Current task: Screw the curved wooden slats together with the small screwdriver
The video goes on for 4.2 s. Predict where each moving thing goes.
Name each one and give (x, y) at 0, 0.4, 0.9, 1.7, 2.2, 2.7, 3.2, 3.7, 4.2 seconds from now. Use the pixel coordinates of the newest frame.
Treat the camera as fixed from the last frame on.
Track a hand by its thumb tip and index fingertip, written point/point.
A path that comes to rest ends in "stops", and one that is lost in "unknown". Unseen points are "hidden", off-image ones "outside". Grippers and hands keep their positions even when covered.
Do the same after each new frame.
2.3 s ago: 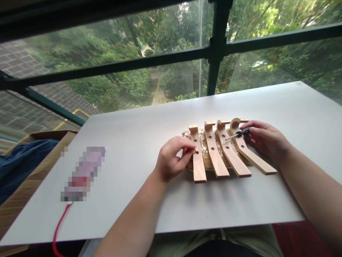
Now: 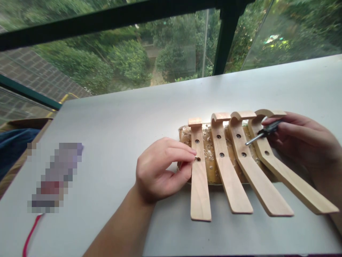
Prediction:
small black-handled screwdriver: (265, 132) (265, 132) (264, 131) (265, 131) (264, 130) (279, 133) (235, 181) (216, 171) (211, 166)
left hand: (192, 163)/(196, 160) (194, 167)/(200, 164) (194, 166)/(203, 163) (192, 165)/(203, 165) (194, 164)/(202, 167) (201, 168)/(201, 153) (203, 169)/(203, 153) (202, 167)/(203, 152) (201, 166)/(203, 159)
right hand: (275, 126)/(265, 122) (275, 126)/(266, 122) (276, 125)/(266, 122) (277, 126)/(266, 122) (277, 125)/(266, 121) (311, 128)/(303, 122) (238, 177)/(238, 166) (212, 175)/(214, 163) (193, 170)/(211, 163)

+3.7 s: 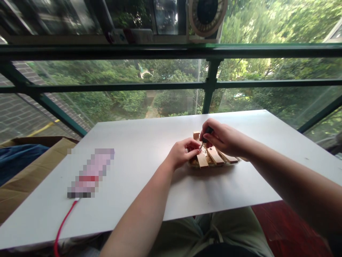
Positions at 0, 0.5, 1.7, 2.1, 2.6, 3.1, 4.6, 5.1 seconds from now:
small black-handled screwdriver: (206, 136) (204, 136) (200, 135) stops
right hand: (205, 136)/(205, 135) (199, 138)/(205, 136) (203, 136)/(194, 133) (197, 139)/(199, 136) (195, 138)/(198, 135) (195, 138)/(198, 135) (195, 132)/(208, 133) (206, 135)/(200, 135)

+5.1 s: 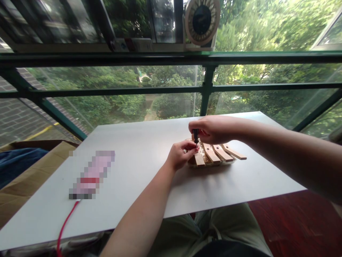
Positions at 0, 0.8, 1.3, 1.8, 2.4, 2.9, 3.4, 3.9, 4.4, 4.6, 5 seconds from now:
right hand: (202, 135)/(196, 136) (192, 137)/(203, 137) (200, 136)/(190, 136) (192, 141)/(200, 138) (199, 139)/(191, 136) (192, 143)/(199, 138) (201, 136)/(191, 136) (197, 140)/(200, 135) (193, 140)/(205, 136) (190, 138)/(206, 137) (196, 144)/(187, 136)

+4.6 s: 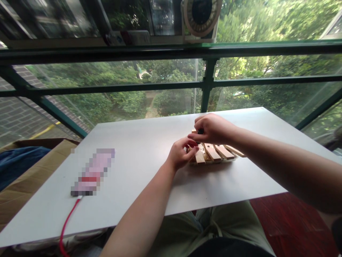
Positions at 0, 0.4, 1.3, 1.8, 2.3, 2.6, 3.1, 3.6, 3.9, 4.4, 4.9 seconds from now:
small black-handled screwdriver: (200, 133) (196, 135) (196, 137) (196, 135) (196, 135) (196, 135) (195, 136) (195, 135) (195, 134) (194, 138) (194, 138)
right hand: (190, 136)/(206, 134) (195, 141)/(186, 134) (194, 145)/(184, 135) (197, 141)/(193, 138) (195, 141)/(195, 137) (194, 141)/(194, 136) (193, 143)/(194, 139) (190, 141)/(196, 138) (189, 140)/(196, 138) (202, 141)/(186, 135) (196, 142)/(192, 138)

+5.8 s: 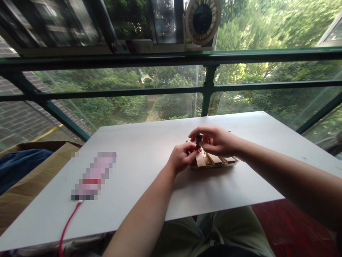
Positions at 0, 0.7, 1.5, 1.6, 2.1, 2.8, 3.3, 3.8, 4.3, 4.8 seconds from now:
left hand: (199, 152)/(200, 152) (192, 153)/(198, 151) (192, 154)/(197, 153) (193, 153)/(197, 154) (193, 153)/(197, 152) (195, 155)/(199, 153) (197, 153)/(198, 151) (198, 152)/(197, 151) (198, 153)/(195, 151) (195, 154)/(194, 155)
right hand: (203, 145)/(191, 140) (194, 148)/(198, 143) (190, 143)/(204, 141) (192, 147)/(203, 142) (202, 145)/(198, 141) (202, 143)/(203, 144) (204, 140)/(200, 139) (209, 134)/(202, 138) (202, 139)/(197, 137) (201, 144)/(196, 142)

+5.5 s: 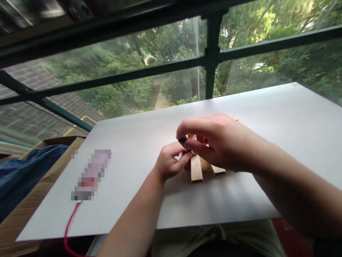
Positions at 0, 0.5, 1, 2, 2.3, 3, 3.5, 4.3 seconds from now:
right hand: (191, 144)/(183, 142) (187, 142)/(179, 143) (183, 144)/(184, 139) (199, 140)/(182, 143) (191, 141)/(184, 137) (194, 142)/(179, 142) (196, 146)/(178, 147) (194, 147)/(178, 141)

